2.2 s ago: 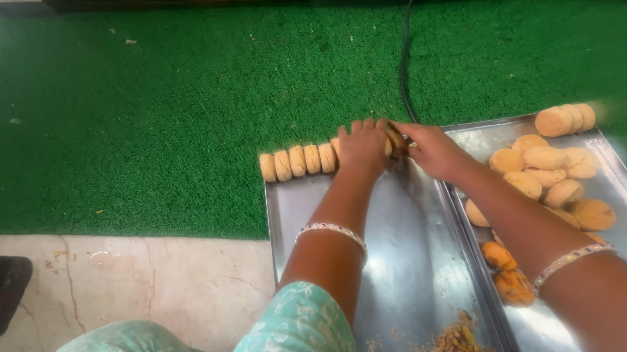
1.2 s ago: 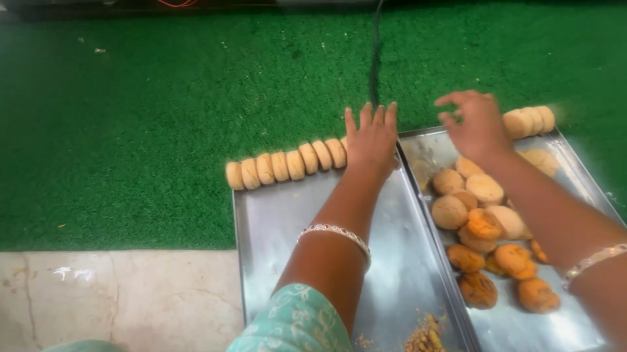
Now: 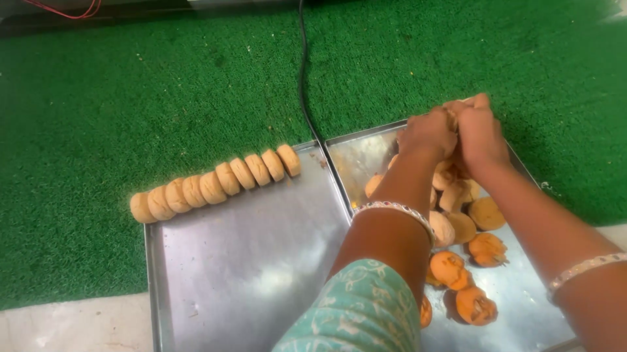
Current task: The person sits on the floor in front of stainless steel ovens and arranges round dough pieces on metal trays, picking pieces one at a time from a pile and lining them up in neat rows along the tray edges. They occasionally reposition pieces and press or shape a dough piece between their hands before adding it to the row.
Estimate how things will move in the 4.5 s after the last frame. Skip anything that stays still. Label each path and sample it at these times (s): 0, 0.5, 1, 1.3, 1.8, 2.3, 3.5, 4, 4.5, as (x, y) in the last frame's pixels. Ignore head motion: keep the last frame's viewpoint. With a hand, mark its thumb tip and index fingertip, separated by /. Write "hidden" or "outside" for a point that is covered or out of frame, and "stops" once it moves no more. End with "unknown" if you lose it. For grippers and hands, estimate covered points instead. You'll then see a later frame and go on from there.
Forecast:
round pale dough piece: (452, 117) (406, 106) (283, 168) (283, 166) (286, 163) (296, 158) (303, 154) stops
round pale dough piece: (433, 123) (433, 123) (433, 123) (433, 123) (433, 123) (433, 123) (462, 107) (467, 121) (471, 119)
left hand: (450, 131)/(444, 117) (382, 127)/(399, 89) (282, 184)/(284, 146) (286, 184)/(288, 151) (294, 183)/(287, 142) (293, 172)/(289, 149) (422, 148)/(431, 120) (457, 165)/(454, 135) (459, 146)/(463, 107)
right hand: (450, 109)/(454, 107) (393, 127)/(402, 91) (285, 197)/(290, 160) (290, 189)/(293, 158) (311, 173)/(287, 145) (312, 169)/(287, 142) (467, 133)/(450, 115) (473, 126)/(468, 101) (471, 116)/(476, 107)

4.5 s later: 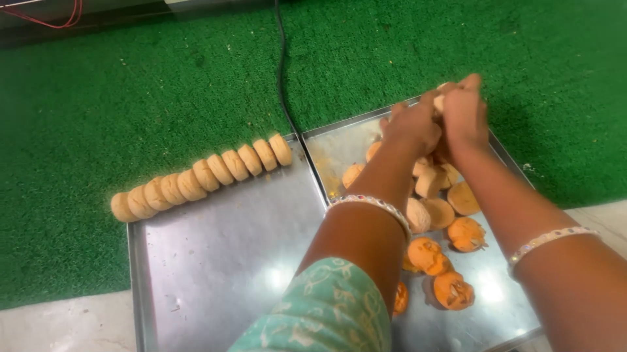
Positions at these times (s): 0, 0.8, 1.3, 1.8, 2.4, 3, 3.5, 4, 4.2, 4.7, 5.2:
round pale dough piece: (440, 103) (323, 110) (274, 153) (274, 160) (279, 157) (285, 149) hidden hidden hidden (291, 150) (291, 150)
left hand: (431, 130)/(435, 92) (319, 91)/(313, 93) (260, 176)/(271, 146) (270, 177)/(280, 137) (267, 184)/(275, 140) (267, 189)/(272, 140) (274, 183)/(281, 141) (264, 173)/(279, 127) (308, 143)/(320, 113) (432, 128)/(435, 113) (431, 115)/(432, 96)
right hand: (442, 100)/(447, 91) (310, 105)/(315, 94) (270, 155)/(278, 137) (274, 166)/(273, 145) (287, 158)/(274, 135) (286, 156)/(283, 123) (297, 169)/(271, 135) (341, 123)/(349, 120) (374, 120)/(383, 117) (442, 123)/(442, 103) (451, 98)/(447, 93)

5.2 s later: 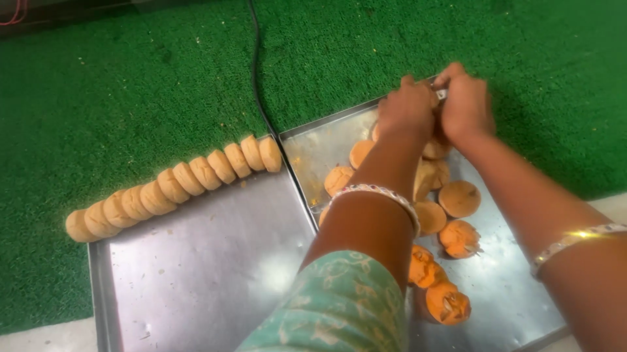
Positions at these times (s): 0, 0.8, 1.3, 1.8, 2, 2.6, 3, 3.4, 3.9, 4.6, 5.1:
round pale dough piece: hidden (391, 112) (237, 206) (158, 259) (134, 262) (109, 247) (93, 238) (91, 237) hidden hidden hidden
left hand: (424, 110)/(424, 88) (388, 135)/(385, 90) (237, 202)/(248, 172) (154, 266)/(163, 235) (133, 274)/(142, 240) (113, 253)/(111, 233) (86, 257)/(84, 225) (91, 255)/(87, 221) (71, 239)/(65, 214) (88, 244)/(66, 206) (88, 242)/(67, 206)
right hand: (445, 90)/(441, 84) (395, 124)/(395, 88) (246, 214)/(248, 171) (176, 256)/(192, 232) (151, 253)/(173, 238) (119, 247)/(135, 229) (124, 237)/(131, 220) (110, 237)/(122, 230) (98, 234)/(122, 229) (108, 234)/(125, 227) (114, 229)/(132, 224)

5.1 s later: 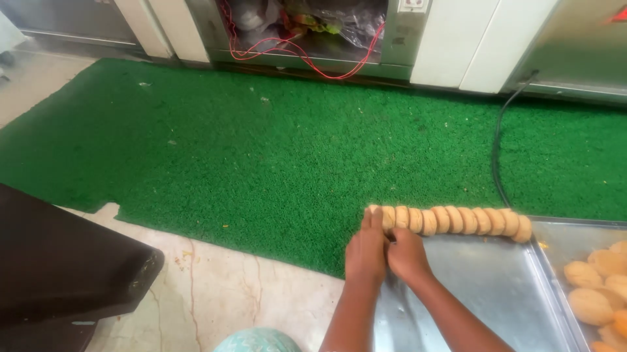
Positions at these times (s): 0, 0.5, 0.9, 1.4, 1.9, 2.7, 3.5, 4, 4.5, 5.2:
round pale dough piece: hidden hidden hidden hidden hidden (615, 259) (458, 244) (415, 245) (401, 242) (395, 237)
left hand: (382, 239)/(375, 209) (411, 231)/(403, 192) (519, 226)/(508, 205) (604, 266)/(604, 250) (600, 290)/(590, 264) (607, 275)/(603, 259) (464, 239)/(443, 239) (406, 240)/(402, 220) (393, 247)/(383, 228) (399, 241)/(377, 223)
right hand: (381, 236)/(383, 237) (422, 234)/(423, 236) (523, 225)/(517, 221) (626, 266)/(617, 249) (626, 267)/(610, 261) (620, 265)/(626, 256) (452, 256)/(454, 242) (408, 254)/(410, 236) (400, 252)/(396, 237) (396, 251)/(394, 237)

